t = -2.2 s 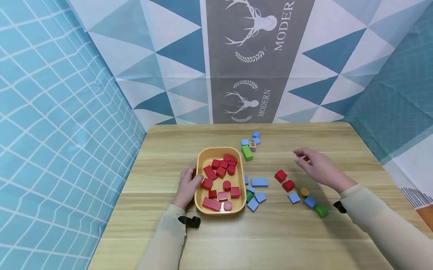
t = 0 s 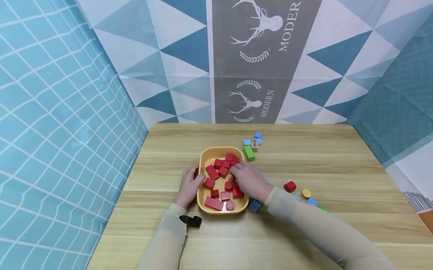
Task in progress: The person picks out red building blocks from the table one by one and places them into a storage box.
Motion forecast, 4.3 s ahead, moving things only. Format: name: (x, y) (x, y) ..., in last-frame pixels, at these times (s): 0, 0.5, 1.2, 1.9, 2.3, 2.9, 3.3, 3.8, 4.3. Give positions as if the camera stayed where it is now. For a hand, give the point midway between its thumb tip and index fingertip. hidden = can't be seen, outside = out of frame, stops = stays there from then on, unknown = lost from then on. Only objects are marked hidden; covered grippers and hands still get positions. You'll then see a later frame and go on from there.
right hand: (228, 178) (228, 178) (227, 182) (226, 183) (233, 179) (279, 168) (282, 174) (282, 179) (285, 194)

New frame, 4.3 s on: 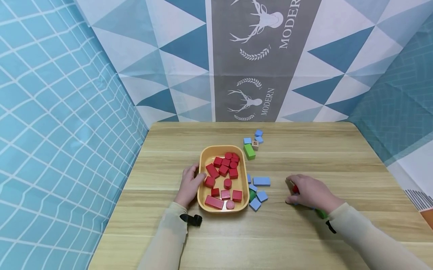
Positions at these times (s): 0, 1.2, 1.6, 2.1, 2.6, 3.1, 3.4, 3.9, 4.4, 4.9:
blue square block: hidden (297, 194) (297, 196) (248, 177) (238, 176) (229, 176) (224, 175) (226, 175) stops
right hand: (285, 193) (287, 190) (290, 188) (240, 177) (222, 176) (221, 170) (215, 178) (216, 178) (257, 167) (310, 187)

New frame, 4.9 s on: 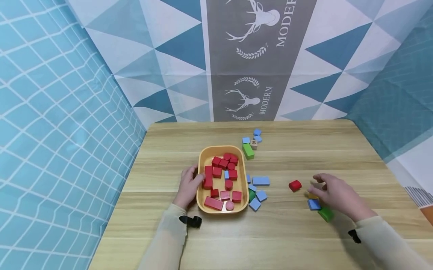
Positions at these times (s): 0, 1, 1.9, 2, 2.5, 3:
right hand: (309, 186) (296, 191) (215, 176) (215, 176) (220, 178) (218, 180)

